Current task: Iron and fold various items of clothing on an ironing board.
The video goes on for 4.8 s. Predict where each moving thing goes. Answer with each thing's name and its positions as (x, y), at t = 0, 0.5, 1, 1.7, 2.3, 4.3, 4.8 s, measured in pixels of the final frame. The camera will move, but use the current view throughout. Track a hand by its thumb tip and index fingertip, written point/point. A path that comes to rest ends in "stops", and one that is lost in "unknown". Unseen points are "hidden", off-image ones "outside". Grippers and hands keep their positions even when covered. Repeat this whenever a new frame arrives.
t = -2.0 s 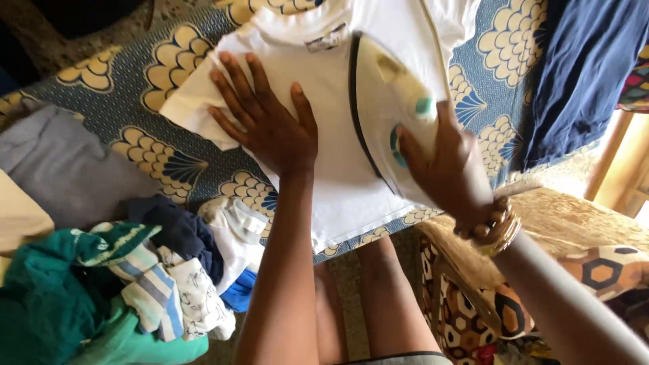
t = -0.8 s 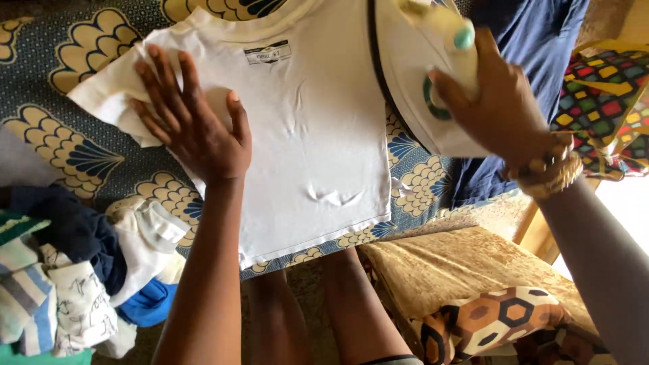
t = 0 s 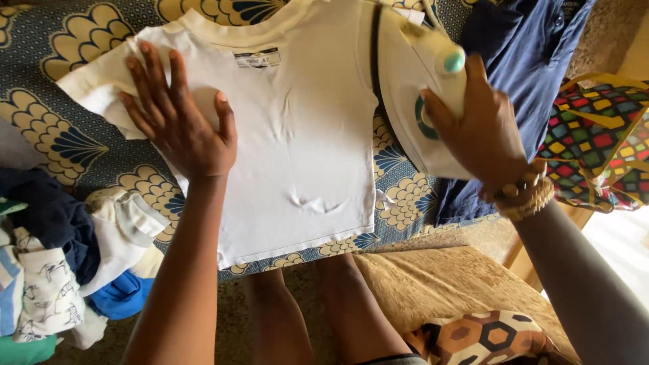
white and teal steam iron: (428, 93) (428, 99) (422, 72) (381, 76) (232, 125) (162, 111) hidden
small white T-shirt: (284, 130) (299, 125) (290, 127) (273, 128) (252, 160) (242, 150) (251, 161)
left hand: (217, 91)/(168, 52) (215, 90)/(165, 48) (212, 88)/(163, 47) (198, 87)/(131, 41) (109, 62)/(84, 57) (160, 142)/(155, 143) (131, 139)/(113, 132)
right hand: (422, 88)/(448, 68) (428, 99)/(451, 72) (425, 62)/(451, 46) (367, 84)/(403, 58) (230, 142)/(240, 107) (187, 128)/(150, 93) unknown

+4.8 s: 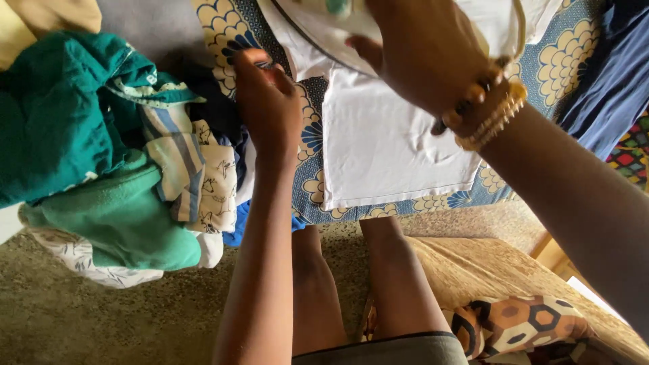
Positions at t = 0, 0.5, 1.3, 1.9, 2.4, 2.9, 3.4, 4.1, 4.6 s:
white and teal steam iron: hidden hidden (484, 75) (506, 85) (520, 88) (464, 139) (397, 132) (364, 145) (483, 132)
small white T-shirt: (390, 106) (408, 102) (416, 76) (441, 75) (443, 80) (424, 105) (475, 149) (475, 149) (460, 126)
left hand: (281, 69)/(267, 59) outside (395, 71)/(396, 36) (406, 72)/(400, 36) (395, 78)/(391, 41) (354, 65)/(359, 28) (325, 46)/(312, 27) (259, 50)/(271, 36) (418, 111)/(421, 80)

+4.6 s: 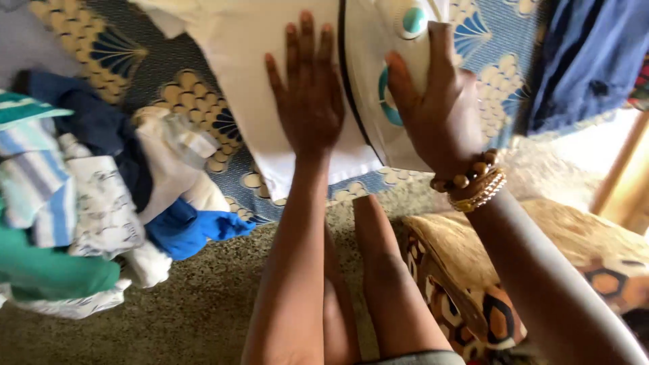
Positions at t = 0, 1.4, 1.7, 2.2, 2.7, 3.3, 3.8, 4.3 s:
white and teal steam iron: (396, 66) (498, 58) (513, 30) outside outside outside outside outside
small white T-shirt: (330, 66) (387, 1) (372, 24) outside outside outside outside outside
left hand: (332, 64)/(325, 24) (315, 30)/outside outside outside outside outside outside outside
right hand: (390, 62)/(417, 28) (481, 74)/(507, 44) (506, 44)/(530, 10) outside outside outside outside outside

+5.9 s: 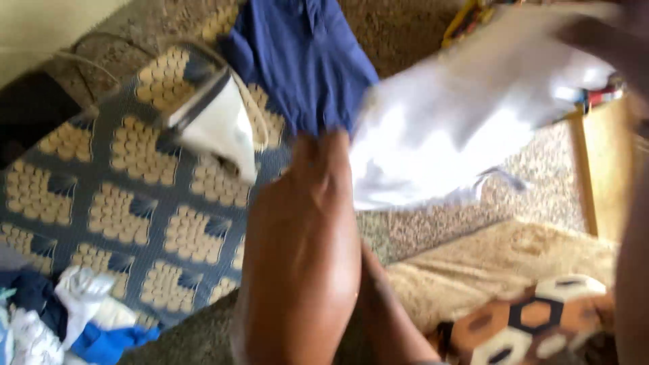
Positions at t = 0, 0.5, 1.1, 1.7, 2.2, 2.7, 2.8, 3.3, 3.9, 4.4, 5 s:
small white T-shirt: (456, 122) (301, 81) (350, 102) stops
teal printed shirt with white collar: outside outside outside outside outside outside outside (63, 236) (54, 202) (80, 195) outside
left hand: (350, 194)/(344, 158) (294, 57)/(281, 28) (296, 185)/(290, 170) (71, 238)/(47, 229) outside outside outside (38, 267)/(58, 226) (17, 219)/(29, 202) (101, 233)/(114, 221) outside

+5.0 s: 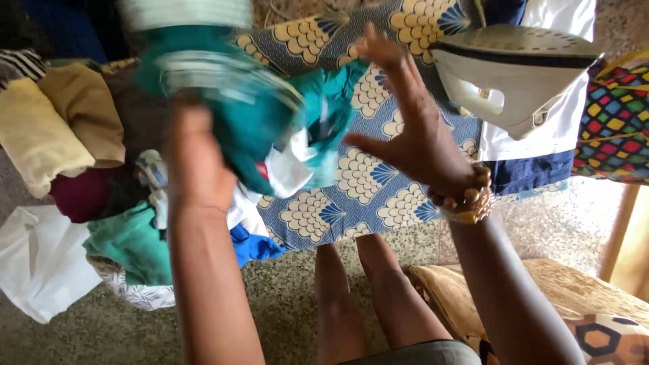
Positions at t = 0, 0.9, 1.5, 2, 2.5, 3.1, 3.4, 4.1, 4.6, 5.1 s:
teal printed shirt with white collar: (248, 101) (325, 93) (305, 140) (328, 196) (375, 274) (313, 99) (317, 109) (313, 108) (311, 109) (313, 98)
left hand: (199, 95)/(212, 75) (240, 159)/(187, 106) (286, 187)/(254, 184) (276, 235)/(257, 204) (268, 329)/(273, 304) (311, 135)/(281, 132) (313, 192)/(304, 193) (321, 132)/(305, 129) (271, 38)/(265, 44) (336, 156)/(337, 154)
right hand: (336, 138)/(356, 51) (460, 88)/(468, 44) (334, 177)/(326, 104) (393, 146)/(398, 132) (450, 242)/(431, 216) (358, 113)/(381, 88) (393, 166)/(402, 154) (342, 123)/(353, 110) (320, 52)/(324, 57) (345, 151)/(352, 144)

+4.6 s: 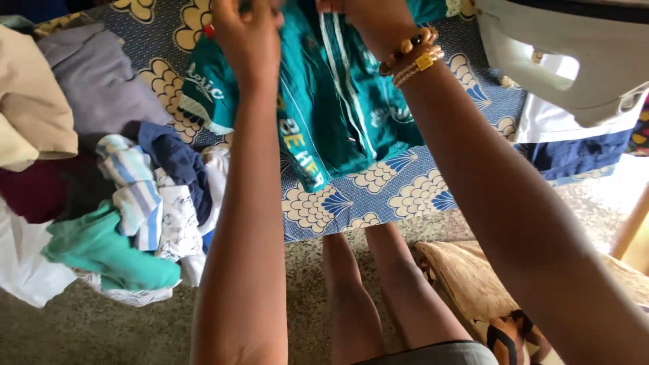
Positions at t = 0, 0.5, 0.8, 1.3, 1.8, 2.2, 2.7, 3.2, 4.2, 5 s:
teal printed shirt with white collar: (319, 86) (322, 72) (320, 82) (319, 83) (321, 80) (319, 79) (319, 83) (322, 81) stops
left hand: outside (350, 145)/(350, 141) (352, 139)/(349, 136) (362, 136)/(360, 136) (358, 136)/(361, 133) (360, 137)/(361, 136) (356, 140)/(357, 137) (362, 137)/(360, 135) (357, 132)/(354, 124) (331, 136)/(319, 132)
right hand: (331, 10)/(337, 17) (360, 140)/(369, 131) (369, 134)/(369, 126) (371, 136)/(369, 128) (374, 134)/(373, 126) (374, 136)/(370, 129) (371, 139)/(368, 135) (368, 142)/(369, 138) (370, 138)/(373, 133) (384, 133)/(389, 124)

